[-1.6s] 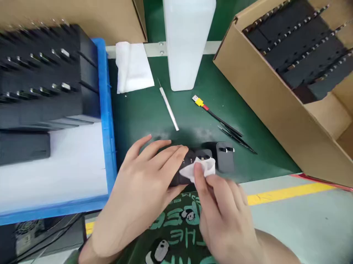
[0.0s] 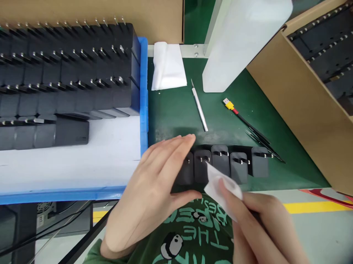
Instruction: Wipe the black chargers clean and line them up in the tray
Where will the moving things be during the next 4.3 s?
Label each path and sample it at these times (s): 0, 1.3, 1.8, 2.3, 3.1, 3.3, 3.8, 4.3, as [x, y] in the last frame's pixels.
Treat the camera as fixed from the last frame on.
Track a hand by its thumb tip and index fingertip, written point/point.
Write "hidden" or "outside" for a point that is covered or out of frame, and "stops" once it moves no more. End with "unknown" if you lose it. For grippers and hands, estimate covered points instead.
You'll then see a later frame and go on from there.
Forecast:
white wiping cloth: [222, 188] [198, 188] [187, 186] [215, 207] [192, 188] [187, 184] [183, 185] [186, 188]
left hand: [194, 177]/[195, 140] [175, 170]/[189, 152] [173, 169]/[188, 152] [174, 170]/[187, 151] [177, 170]/[187, 151] stops
right hand: [234, 212]/[218, 191] [200, 210]/[185, 204] [208, 206]/[191, 201] [220, 215]/[209, 211] unknown

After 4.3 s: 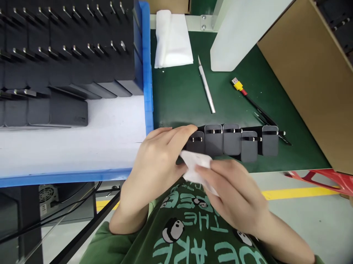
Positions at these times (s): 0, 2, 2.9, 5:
white wiping cloth: [196, 167] hidden [280, 159] [302, 187]
bunch of three black chargers: [213, 140] [213, 141] [220, 144] [220, 143]
pair of black chargers: [260, 143] [260, 143] [259, 143] [271, 153]
left hand: [185, 150]/[196, 132] [211, 162]/[212, 118] [233, 157]/[231, 128] [229, 155]/[216, 130]

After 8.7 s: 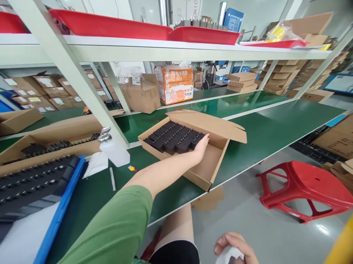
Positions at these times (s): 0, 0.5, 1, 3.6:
white wiping cloth: hidden [198, 220] [109, 208] [84, 213]
left hand: [221, 145]/[219, 139] [139, 213]/[138, 183] [123, 216]/[121, 203] unknown

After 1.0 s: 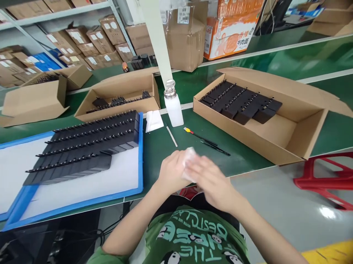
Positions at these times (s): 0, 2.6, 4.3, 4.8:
white wiping cloth: [189, 161] [165, 161] [196, 157] [196, 157]
right hand: [215, 178]/[201, 168] [179, 183]/[157, 171] [265, 128]/[277, 116] unknown

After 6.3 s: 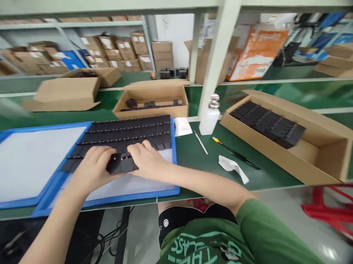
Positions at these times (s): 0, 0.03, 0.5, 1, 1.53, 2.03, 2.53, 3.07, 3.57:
white wiping cloth: [233, 167] [233, 167] [233, 167] [257, 181] [201, 191] [261, 183] [230, 167] [246, 112] [221, 103]
bunch of four black chargers: [121, 163] [128, 163] [218, 179] [213, 174] [216, 173] [213, 177] stops
left hand: [132, 169]/[123, 156] [135, 169]/[126, 156] [213, 189]/[207, 165] [210, 189]/[203, 158] [196, 179]/[205, 162] [207, 189]/[203, 160] [216, 181]/[214, 162] [201, 175]/[204, 166] [179, 176]/[179, 169]
right hand: [131, 174]/[133, 156] [136, 174]/[138, 156] [223, 192]/[225, 162] [245, 195]/[245, 197] [215, 204]/[199, 188] [258, 178]/[263, 180] [242, 163]/[237, 166] [244, 119]/[235, 118] [225, 105]/[215, 109]

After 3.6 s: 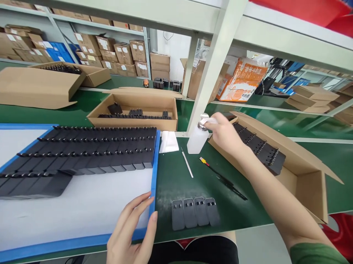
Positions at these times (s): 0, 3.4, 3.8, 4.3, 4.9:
white wiping cloth: [210, 123] hidden [219, 213] [213, 209] [196, 184]
bunch of four black chargers: [194, 213] [197, 210] [202, 212] [202, 211] [198, 213]
left hand: [153, 213]/[154, 202] [196, 221]/[192, 187] [202, 215]/[200, 195] [202, 216]/[201, 195] [207, 236]/[210, 227]

